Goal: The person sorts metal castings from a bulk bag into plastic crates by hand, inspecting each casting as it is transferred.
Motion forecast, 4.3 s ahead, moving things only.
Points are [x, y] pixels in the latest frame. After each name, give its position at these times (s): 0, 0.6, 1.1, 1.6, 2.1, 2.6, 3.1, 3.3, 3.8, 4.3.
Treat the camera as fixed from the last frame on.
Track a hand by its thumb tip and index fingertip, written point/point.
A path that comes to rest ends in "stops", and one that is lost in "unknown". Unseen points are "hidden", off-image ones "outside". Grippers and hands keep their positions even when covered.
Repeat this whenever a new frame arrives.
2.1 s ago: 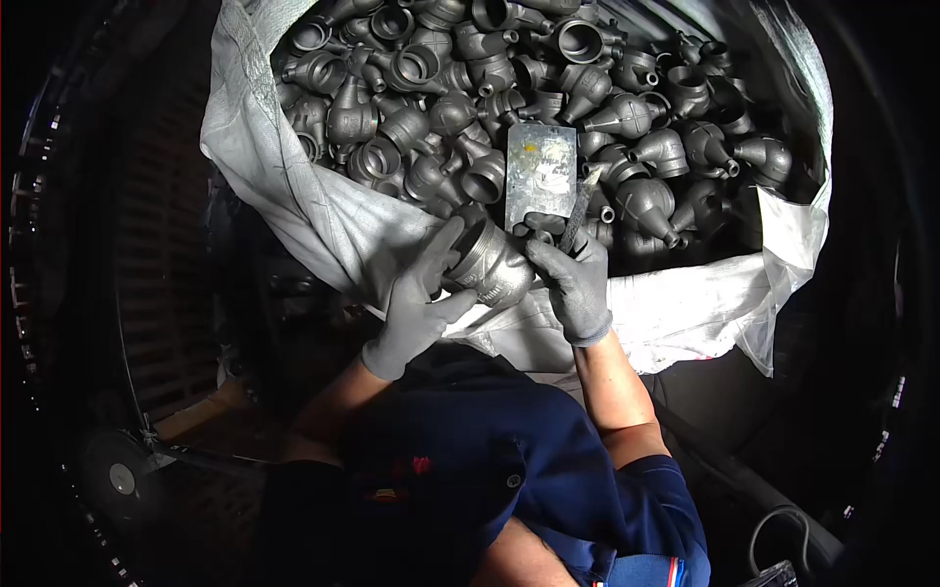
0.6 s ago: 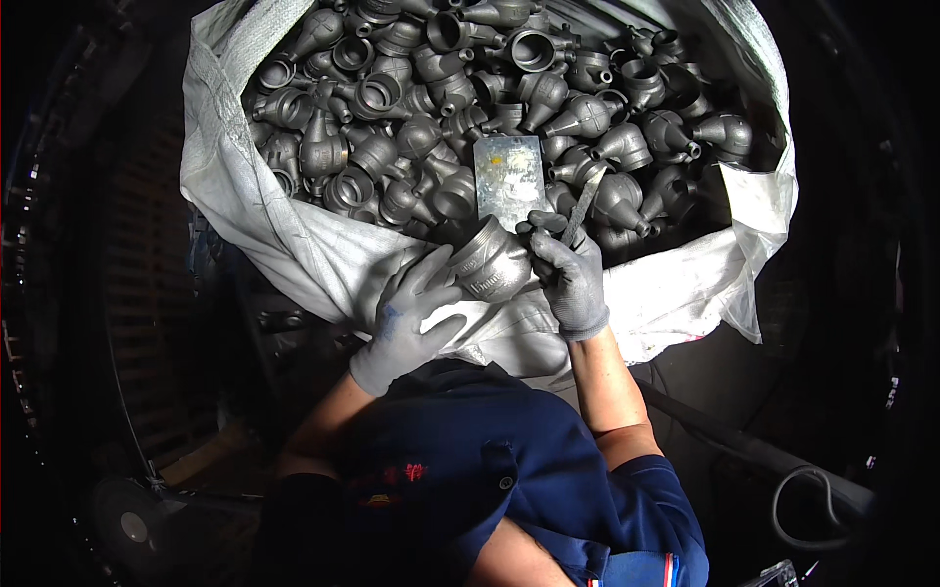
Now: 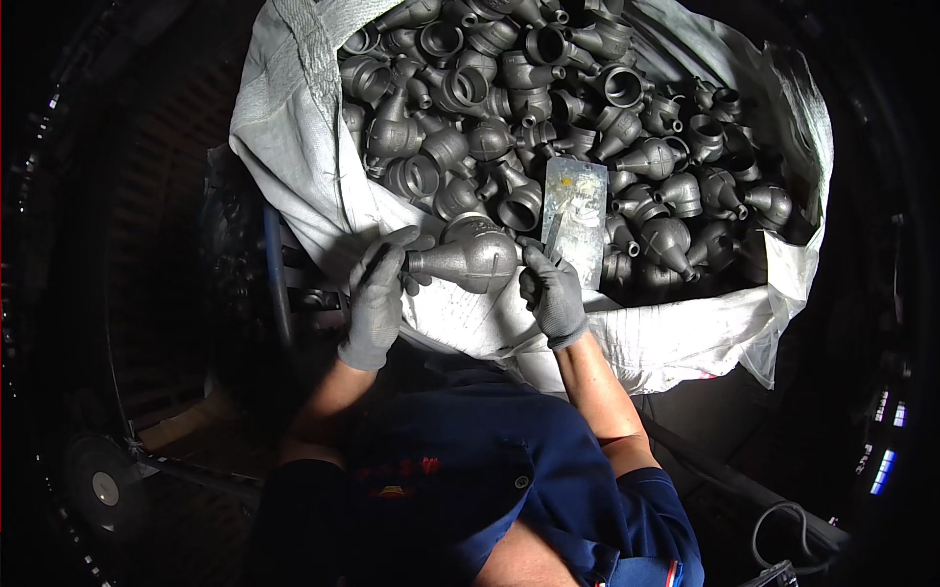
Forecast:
thin metal scraper blade: [554, 235] [492, 234] [447, 243] [478, 266] [491, 267] [526, 271] [508, 208] [503, 213] [508, 221] [529, 272]
grey metal casting with spouts: [476, 258] [409, 259] [385, 269] [220, 282] hidden hidden hidden hidden hidden hidden
grey metal casting with spouts: [392, 134] [392, 134] [392, 134] [392, 134] [392, 134] [401, 137] [453, 170] [467, 219] [448, 263] [454, 238]
left hand: [394, 247]/[415, 230] [314, 234]/[351, 208] [306, 245]/[326, 224] [190, 285]/[195, 270] [279, 142]/[287, 130] [412, 109]/[397, 102] [430, 166]/[427, 132] [458, 243]/[461, 192] [409, 216]/[440, 213] [407, 212]/[428, 189]
right hand: [532, 248]/[519, 245] [479, 251]/[471, 277] [443, 254]/[434, 281] [484, 292]/[460, 272] [495, 290]/[475, 271] [520, 292]/[503, 288] [510, 223]/[482, 219] [490, 232]/[469, 236] [492, 247]/[482, 240] [497, 290]/[481, 295]

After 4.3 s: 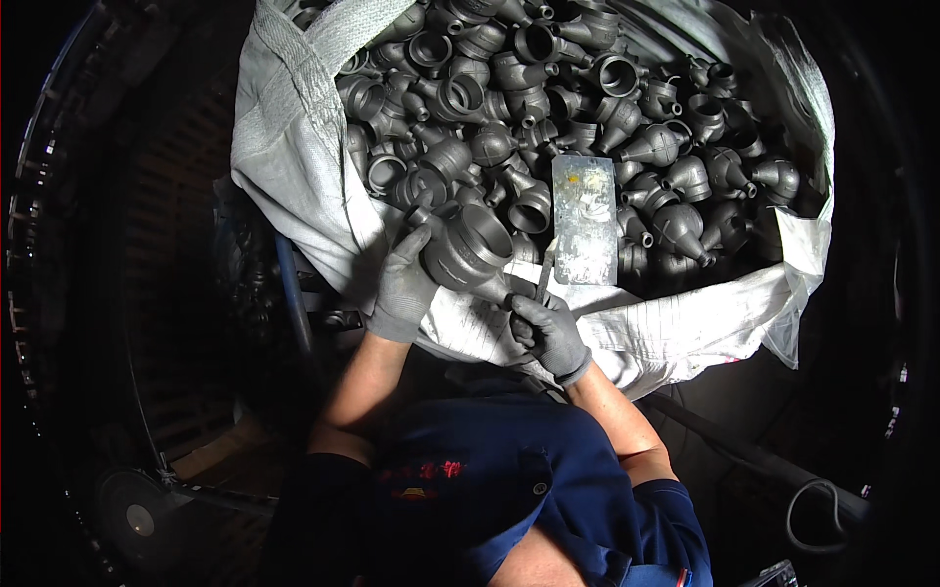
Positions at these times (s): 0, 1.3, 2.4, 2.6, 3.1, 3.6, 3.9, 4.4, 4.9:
thin metal scraper blade: [545, 276] [549, 264] [495, 284] [498, 283] [532, 282] [570, 286] [567, 250] [493, 209] [497, 236]
grey metal casting with spouts: [467, 249] [457, 269] [247, 329] hidden hidden hidden hidden hidden hidden
grey metal casting with spouts: [529, 207] [529, 207] [529, 207] [529, 207] [529, 207] [513, 207] [484, 221] [453, 285] [452, 274]
left hand: [418, 229]/[436, 203] [410, 227]/[417, 213] [223, 321]/[219, 313] [221, 286]/[225, 277] [519, 204]/[519, 160] [505, 203]/[514, 158] [465, 215]/[464, 176] [434, 255]/[465, 230] [416, 239]/[452, 224]
right hand: [516, 297]/[500, 304] [525, 278]/[508, 293] [487, 313]/[465, 296] [489, 307]/[468, 292] [525, 301]/[503, 293] [559, 300]/[539, 292] [538, 256]/[529, 253] [480, 244]/[476, 238] [531, 274]/[519, 241]

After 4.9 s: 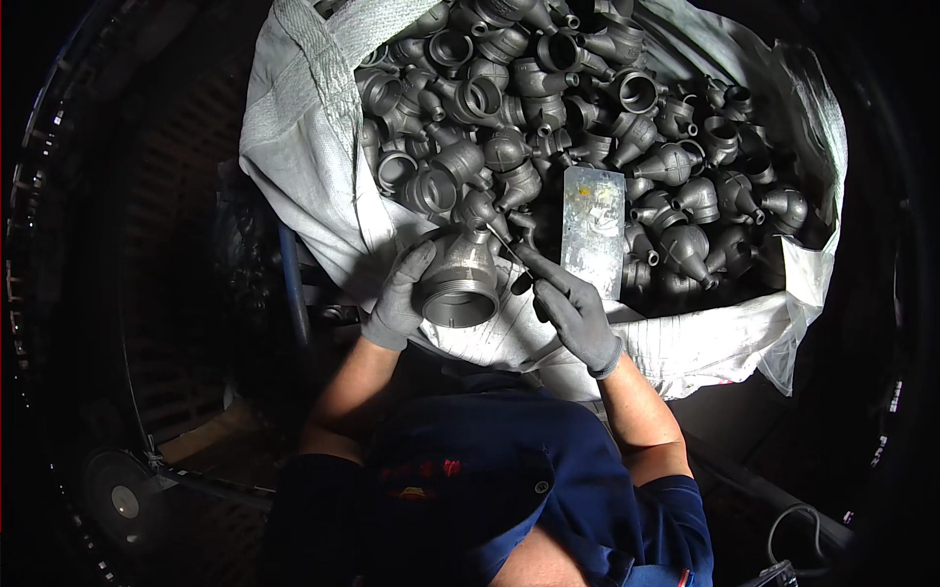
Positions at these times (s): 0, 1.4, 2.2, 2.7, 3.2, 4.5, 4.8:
thin metal scraper blade: [507, 245] [511, 226] [543, 227] [539, 207] [537, 209] [544, 271] [542, 270]
grey metal casting with spouts: [460, 280] [463, 295] [477, 300] [475, 307] [493, 311] stops
left hand: [426, 243]/[462, 229] [420, 255]/[464, 246] [451, 255]/[477, 249] [438, 264]/[468, 258] [463, 274]/[488, 262] [465, 294]/[478, 255] [466, 293]/[480, 257]
right hand: [539, 286]/[528, 252] [522, 256]/[512, 228] [524, 255]/[523, 217] [521, 244]/[503, 244] [521, 241]/[505, 228] [556, 311]/[554, 271] [555, 313]/[550, 273]

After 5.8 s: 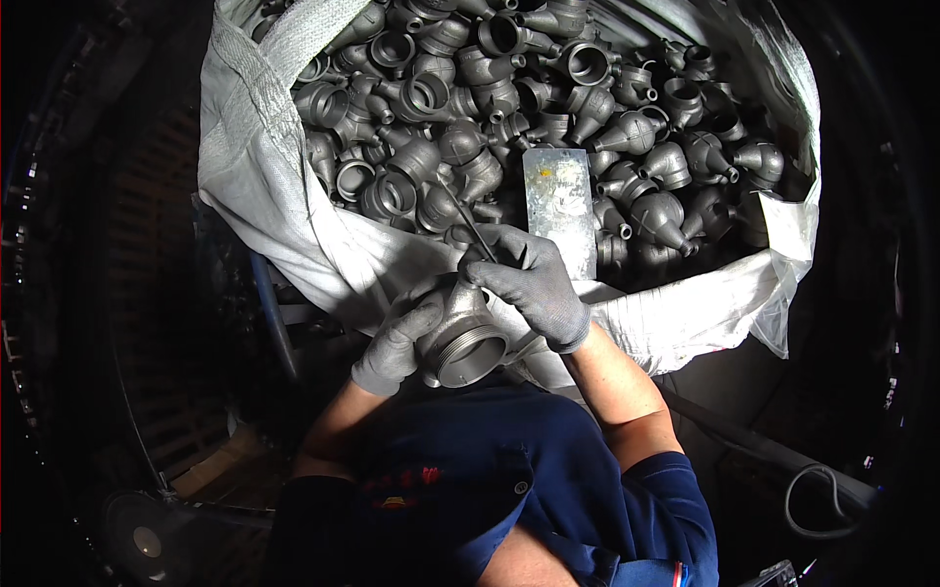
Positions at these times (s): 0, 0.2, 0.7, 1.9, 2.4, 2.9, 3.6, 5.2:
thin metal scraper blade: [473, 229] [481, 223] [511, 245] [472, 287] [470, 284] [483, 248] [506, 278] [515, 261]
grey metal casting with spouts: [463, 338] [459, 338] [458, 325] [449, 343] [451, 337] [457, 330] [436, 280] [440, 270]
left hand: [432, 310]/[460, 275] [426, 305]/[459, 277] [418, 292]/[458, 274] [413, 303]/[474, 289] [421, 318]/[458, 276] [426, 305]/[456, 266] [384, 263]/[426, 247] [390, 289]/[386, 263]
right hand: [471, 270]/[466, 230] [475, 275]/[465, 233] [512, 289]/[498, 261] [518, 310]/[488, 272] [518, 313]/[482, 268] [502, 289]/[486, 254] [498, 312]/[484, 305] [510, 287]/[486, 286]

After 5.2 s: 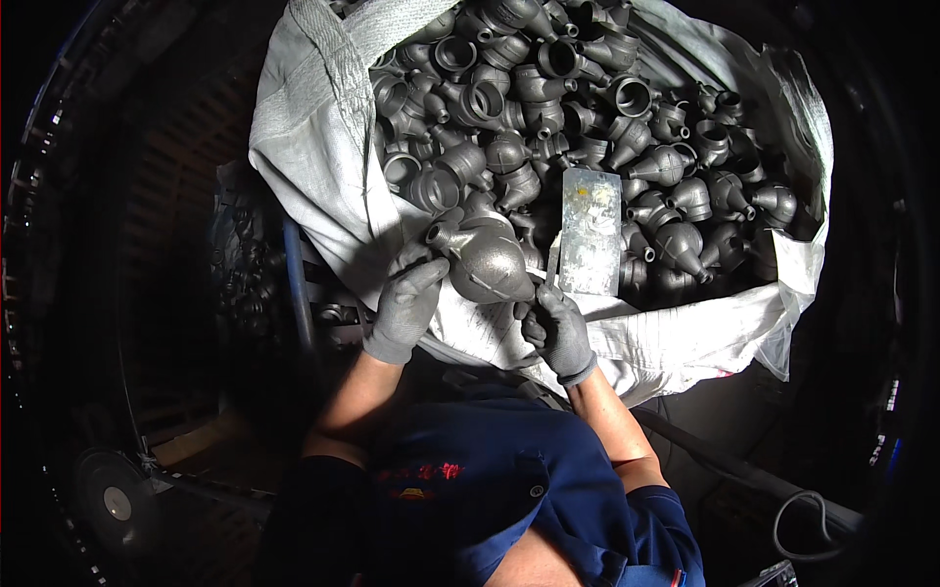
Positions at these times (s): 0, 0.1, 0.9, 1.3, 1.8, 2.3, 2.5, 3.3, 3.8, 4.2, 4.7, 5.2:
thin metal scraper blade: [552, 264] [546, 265] [458, 267] [496, 270] [519, 270] [557, 270] [548, 254] [587, 238] [590, 248] [578, 252] [559, 260] [543, 269]
grey metal casting with spouts: [486, 261] [479, 265] [349, 295] [249, 319] hidden hidden hidden hidden hidden hidden hidden hidden
grey metal casting with spouts: [435, 189] [435, 189] [435, 189] [435, 189] [435, 189] [427, 188] [435, 173] [507, 227] [512, 246] [511, 255] [502, 261] [489, 266]
left hand: [441, 269]/[442, 244] [432, 266]/[437, 231] [291, 288]/[301, 275] [228, 321]/[233, 314] [438, 166]/[424, 134] [419, 179]/[424, 164] [424, 172]/[427, 146] [450, 204]/[460, 203] [463, 220]/[469, 214] [459, 239]/[466, 228] [462, 245]/[470, 225] [447, 227]/[452, 219]
right hand: [546, 288]/[522, 285] [544, 287]/[518, 297] [463, 289]/[447, 297] [492, 294]/[473, 292] [515, 295]/[495, 289] [548, 291]/[530, 288] [538, 277]/[524, 270] [559, 259]/[551, 242] [579, 269]/[553, 258] [567, 274]/[544, 257] [560, 275]/[535, 297] [551, 276]/[511, 311]

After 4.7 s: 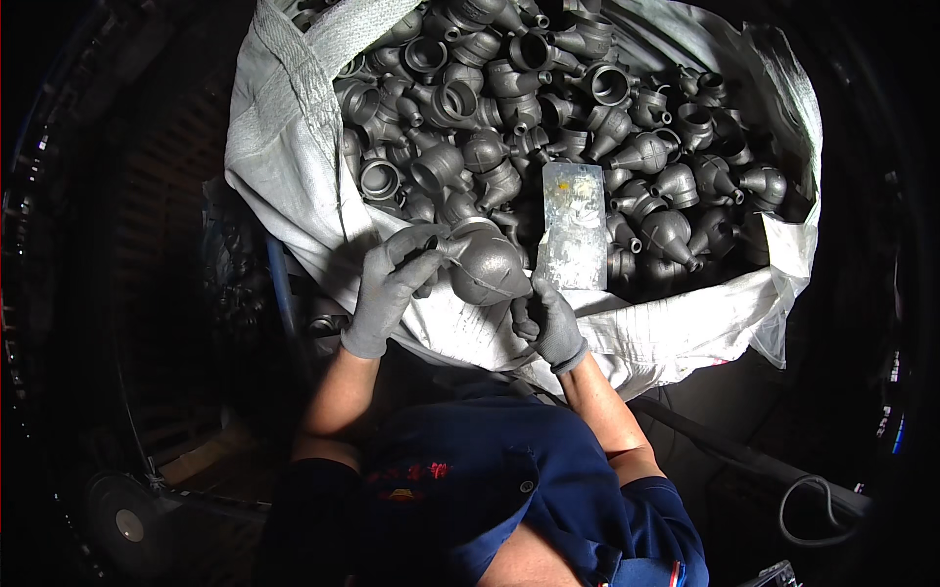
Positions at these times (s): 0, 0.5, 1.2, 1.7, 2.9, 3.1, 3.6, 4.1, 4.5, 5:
thin metal scraper blade: [542, 260] [526, 270] [494, 267] [481, 297] [542, 281] [557, 250] [557, 224] [569, 243] [561, 253] [542, 267]
grey metal casting with spouts: [483, 264] [470, 270] [429, 295] [251, 323] hidden hidden hidden hidden hidden hidden
grey metal casting with spouts: [436, 164] [436, 164] [436, 164] [436, 164] [449, 180] [473, 205] [491, 259] [491, 255] [483, 260] [473, 262]
left hand: [439, 254]/[446, 233] [423, 237]/[428, 227] [382, 287]/[376, 256] [236, 349]/[230, 343] [440, 173]/[444, 169] [457, 201]/[462, 197] [471, 261]/[485, 250] [433, 257]/[436, 228] [427, 264]/[432, 230] [418, 259]/[422, 222]
right hand: [544, 275]/[520, 298] [534, 277]/[496, 314] [500, 272]/[475, 307] [480, 292]/[460, 286] [539, 299]/[523, 304] [547, 268]/[532, 260] [541, 244]/[536, 253] [552, 261]/[541, 271] [544, 275]/[529, 267] [534, 284]/[518, 296]

